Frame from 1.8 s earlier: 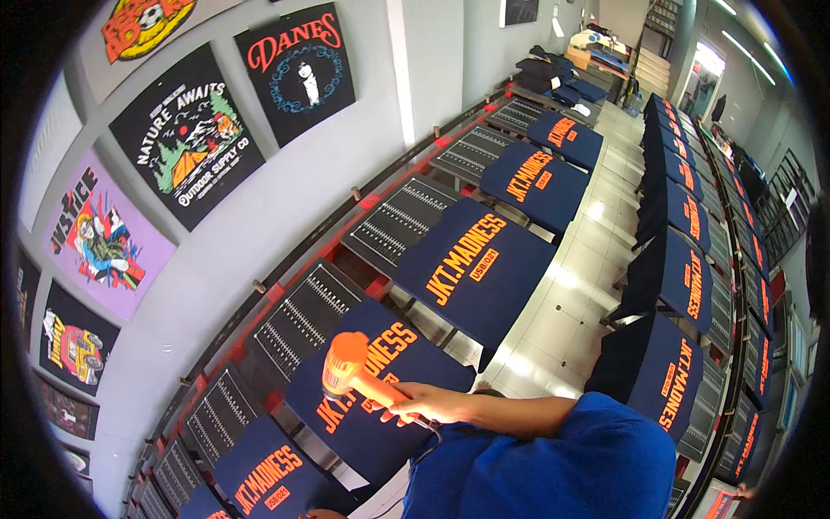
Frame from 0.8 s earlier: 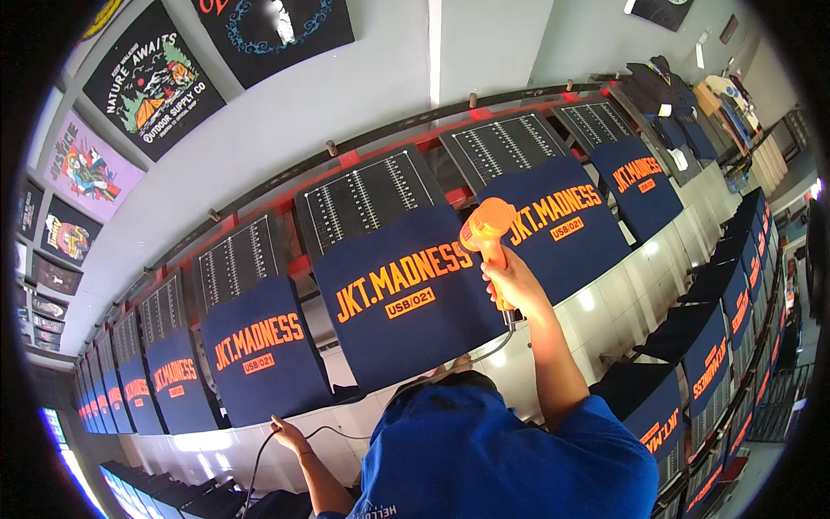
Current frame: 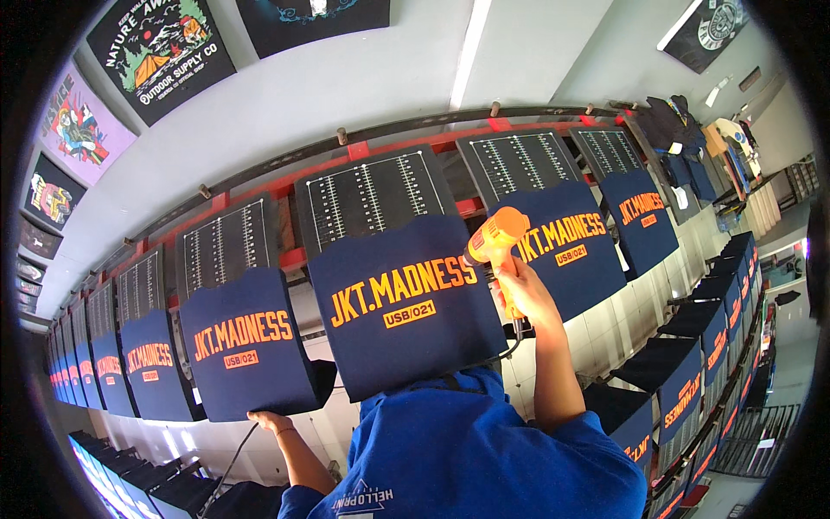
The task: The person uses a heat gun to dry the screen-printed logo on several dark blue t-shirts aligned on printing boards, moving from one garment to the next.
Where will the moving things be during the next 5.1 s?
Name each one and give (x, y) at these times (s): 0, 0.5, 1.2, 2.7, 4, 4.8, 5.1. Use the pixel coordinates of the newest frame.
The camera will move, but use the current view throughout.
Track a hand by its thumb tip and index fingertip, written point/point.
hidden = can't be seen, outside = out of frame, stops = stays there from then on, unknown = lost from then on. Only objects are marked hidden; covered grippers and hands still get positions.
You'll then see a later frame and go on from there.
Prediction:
orange heat gun: (501, 243) (492, 249) (504, 266) (462, 240) (459, 266) (431, 248) (436, 254)
left hand: (245, 410)/(255, 399) (247, 410)/(259, 406) (247, 411)/(259, 404) (255, 405)/(270, 421) stops
right hand: (497, 269)/(494, 265) (490, 280)/(489, 278) (502, 296)/(502, 293) (471, 269)/(467, 259) (473, 301)/(470, 288) (441, 279)/(439, 268) (447, 289)/(446, 280)

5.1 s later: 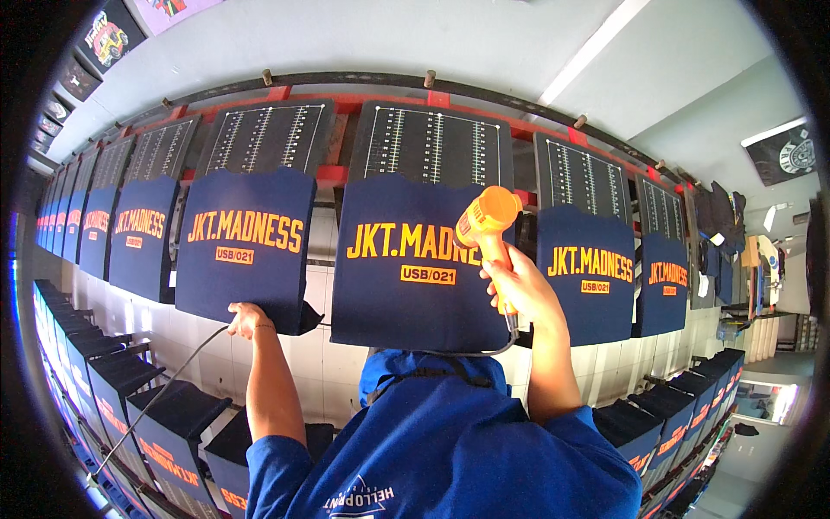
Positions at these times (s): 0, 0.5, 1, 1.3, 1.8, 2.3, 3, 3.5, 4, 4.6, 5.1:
orange heat gun: (489, 226) (476, 242) (471, 209) (479, 217) (464, 242) (458, 208) (448, 240) (439, 215) (430, 217) (419, 214) (406, 229)
black power cord: (217, 333) (215, 329) (218, 331) (217, 330) (220, 330) (219, 329) (219, 331) (219, 330) (219, 330) (245, 339) (246, 338)
left hand: (230, 306)/(237, 329) (226, 304)/(233, 326) (225, 306)/(238, 321) (226, 306)/(241, 317) (227, 307)/(244, 319) (228, 305)/(241, 318) (229, 306)/(240, 319) (228, 306)/(240, 318) (228, 305)/(238, 320) (251, 309)/(264, 329) (259, 310)/(264, 332)
right hand: (486, 264)/(486, 255) (478, 280)/(474, 270) (466, 242)/(466, 232) (472, 250)/(474, 243) (463, 282)/(461, 270) (452, 242)/(453, 234) (447, 285)/(448, 270) (438, 253)/(440, 245) (437, 254)/(434, 242) (430, 251)/(426, 242) (422, 267)/(420, 259)

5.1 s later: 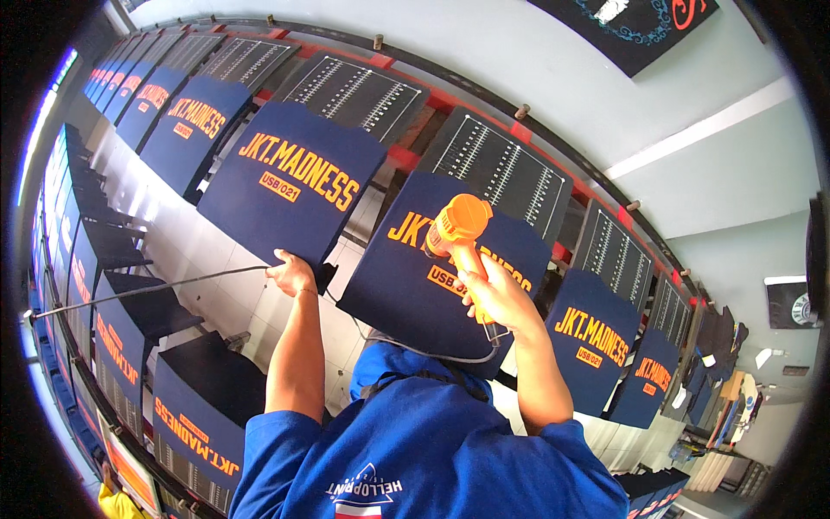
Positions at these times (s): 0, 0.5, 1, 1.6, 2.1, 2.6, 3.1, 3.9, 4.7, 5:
orange heat gun: (460, 234) (456, 217) (462, 201) (441, 197) (426, 212) (431, 214) (406, 213) (435, 185) (461, 259) (465, 260)
right hand: (462, 272)/(459, 266) (460, 255)/(457, 251) (465, 235)/(463, 230) (447, 233)/(446, 229) (432, 253)/(432, 249) (437, 255)/(436, 245) (415, 250)/(414, 245) (442, 219)/(438, 212) (470, 300)/(464, 290) (467, 302)/(468, 294)

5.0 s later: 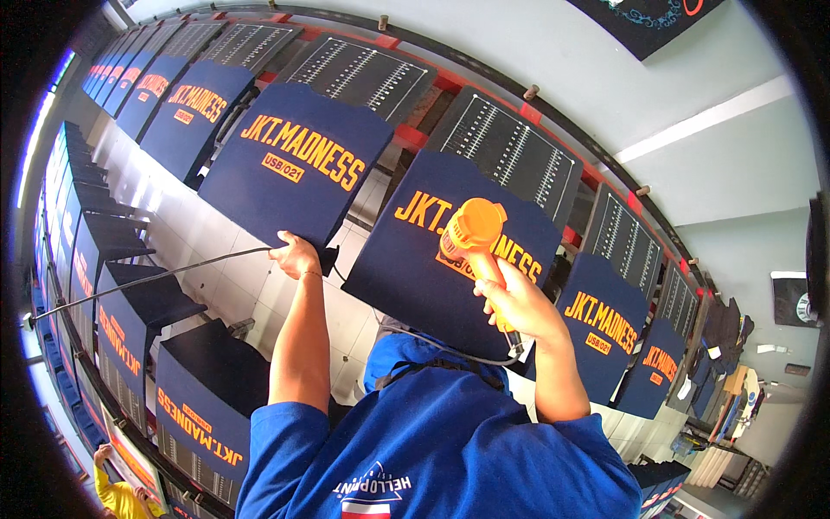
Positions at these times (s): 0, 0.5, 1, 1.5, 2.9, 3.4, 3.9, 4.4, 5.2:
orange heat gun: (476, 239) (489, 247) (501, 258) (519, 264) (644, 331) (632, 298) (624, 290) (621, 301) (618, 312)
black power cord: (257, 250) (256, 249) (257, 248) (256, 249) (365, 428) (449, 397) (399, 395) (379, 352) (393, 332)
left hand: (282, 230)/(275, 252) (281, 230)/(273, 253) (282, 229)/(275, 251) (279, 230)/(273, 253) (396, 416)/(388, 419) (480, 375)/(479, 376) (421, 365)/(427, 363) (405, 336)/(406, 336) (420, 316)/(409, 319)
right hand: (478, 282)/(478, 274) (491, 292)/(490, 284) (504, 300)/(501, 287) (515, 306)/(515, 297) (644, 360)/(636, 349) (637, 324)/(626, 317) (627, 317)/(618, 311) (623, 330)/(614, 321) (619, 343)/(612, 334)

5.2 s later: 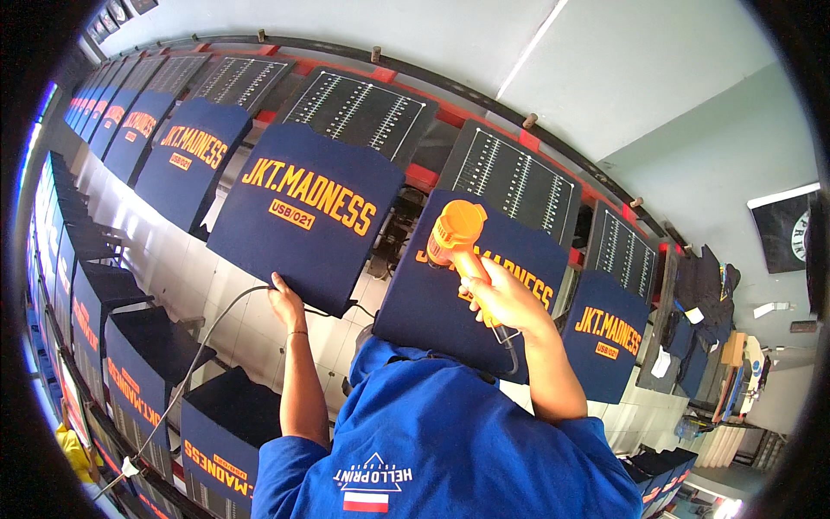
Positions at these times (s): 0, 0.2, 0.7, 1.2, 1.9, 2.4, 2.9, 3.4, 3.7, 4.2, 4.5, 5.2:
orange heat gun: (458, 239) (465, 226) (470, 227) (475, 220) (497, 223) (488, 242) (491, 253) (507, 244) (513, 231) (520, 247) (528, 241) (526, 268)
left hand: (275, 272)/(276, 280) (274, 273)/(275, 280) (275, 273)/(277, 285) (274, 272)/(274, 279) (274, 273)/(275, 282) (274, 272)/(283, 285) (279, 277)/(284, 297) stops
right hand: (463, 279)/(464, 272) (468, 264)/(467, 258) (474, 268)/(471, 263) (479, 258)/(475, 252) (495, 261)/(493, 255) (494, 281)/(489, 274) (495, 295)/(490, 285) (508, 282)/(504, 276) (511, 266)/(507, 259) (521, 283)/(515, 275) (525, 274)/(521, 265) (527, 304)/(521, 292)

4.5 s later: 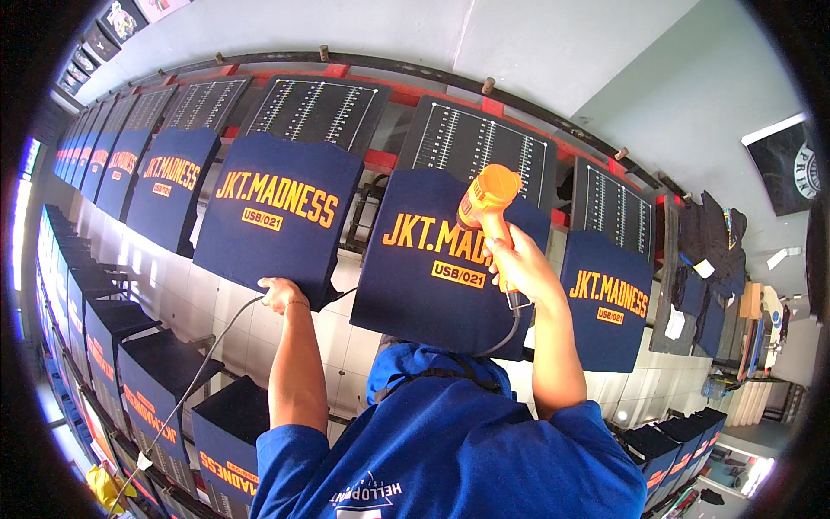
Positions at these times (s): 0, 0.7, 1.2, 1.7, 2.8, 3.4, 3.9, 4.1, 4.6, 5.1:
orange heat gun: (489, 205) (491, 234) (500, 216) (506, 247) (515, 242) (527, 241) (532, 236) (532, 257) (540, 227) (541, 246)
right hand: (489, 241)/(487, 232) (496, 273)/(492, 261) (501, 251)/(498, 243) (510, 285)/(506, 277) (513, 279)/(509, 269) (521, 276)/(519, 266) (525, 269)/(525, 262) (527, 290)/(527, 280) (531, 256)/(530, 252) (534, 277)/(531, 271)

